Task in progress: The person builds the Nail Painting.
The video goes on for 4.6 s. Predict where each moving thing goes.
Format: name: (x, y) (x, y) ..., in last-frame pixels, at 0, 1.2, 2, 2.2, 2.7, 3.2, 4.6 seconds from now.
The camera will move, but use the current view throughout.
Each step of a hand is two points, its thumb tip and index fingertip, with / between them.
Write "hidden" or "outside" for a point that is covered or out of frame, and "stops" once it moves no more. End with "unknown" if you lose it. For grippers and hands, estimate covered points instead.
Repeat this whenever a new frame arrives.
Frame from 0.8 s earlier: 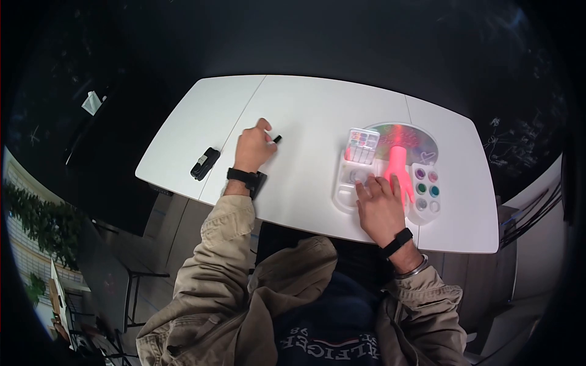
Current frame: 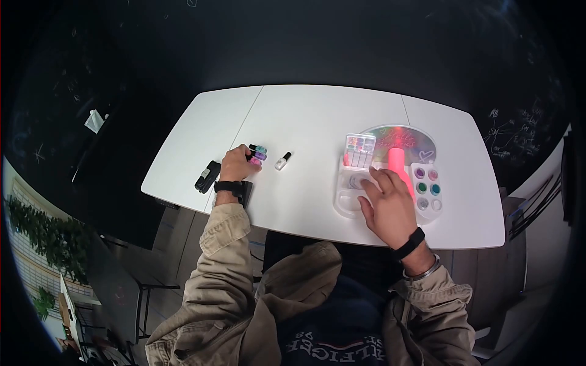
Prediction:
pair of pink nail polish bottles: (254, 160) (269, 141) (279, 150) (317, 170) (352, 190) (348, 191) (347, 189)
left hand: (258, 169)/(247, 155) (276, 152)/(266, 132) (285, 161)/(278, 139) (319, 180)/(319, 158) (347, 194)/(355, 182) (342, 189)/(349, 181) (258, 158)/(259, 141)
right hand: (363, 200)/(364, 183) (358, 192)/(353, 184) (359, 191)/(351, 175) (358, 183)/(354, 167) (359, 188)/(362, 174) (354, 193)/(356, 183) (394, 200)/(402, 186)

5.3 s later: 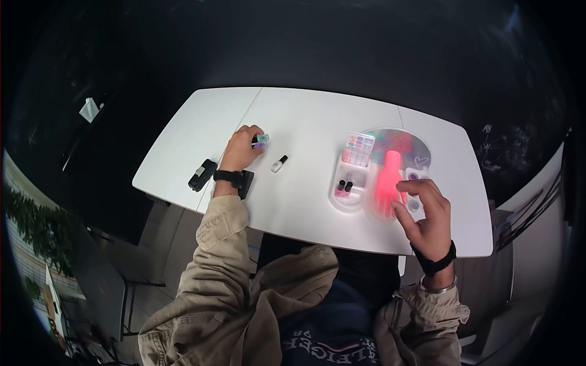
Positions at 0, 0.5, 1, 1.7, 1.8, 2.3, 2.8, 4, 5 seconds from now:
purple and teal nail polish bottles: (259, 141) (362, 180) (362, 190) stops
white nail polish bottle: (279, 164) (279, 164) (279, 164) (279, 164) (279, 164) (279, 164) (292, 159) (357, 191) (352, 192)
left hand: (260, 150)/(261, 137) (347, 187)/(365, 178) (355, 198)/(365, 196) (357, 195)/(369, 190) (356, 194)/(369, 188) (296, 143)/(295, 133) (293, 163)/(293, 155) (362, 192)/(355, 179) (325, 273)/(324, 270)
right hand: (395, 205)/(403, 189) (403, 203)/(411, 186) (405, 204)/(414, 185) (401, 205)/(408, 188) (402, 205)/(408, 188) (407, 203)/(415, 187) (411, 201)/(420, 184) (428, 196)/(435, 189) (374, 275)/(374, 270)

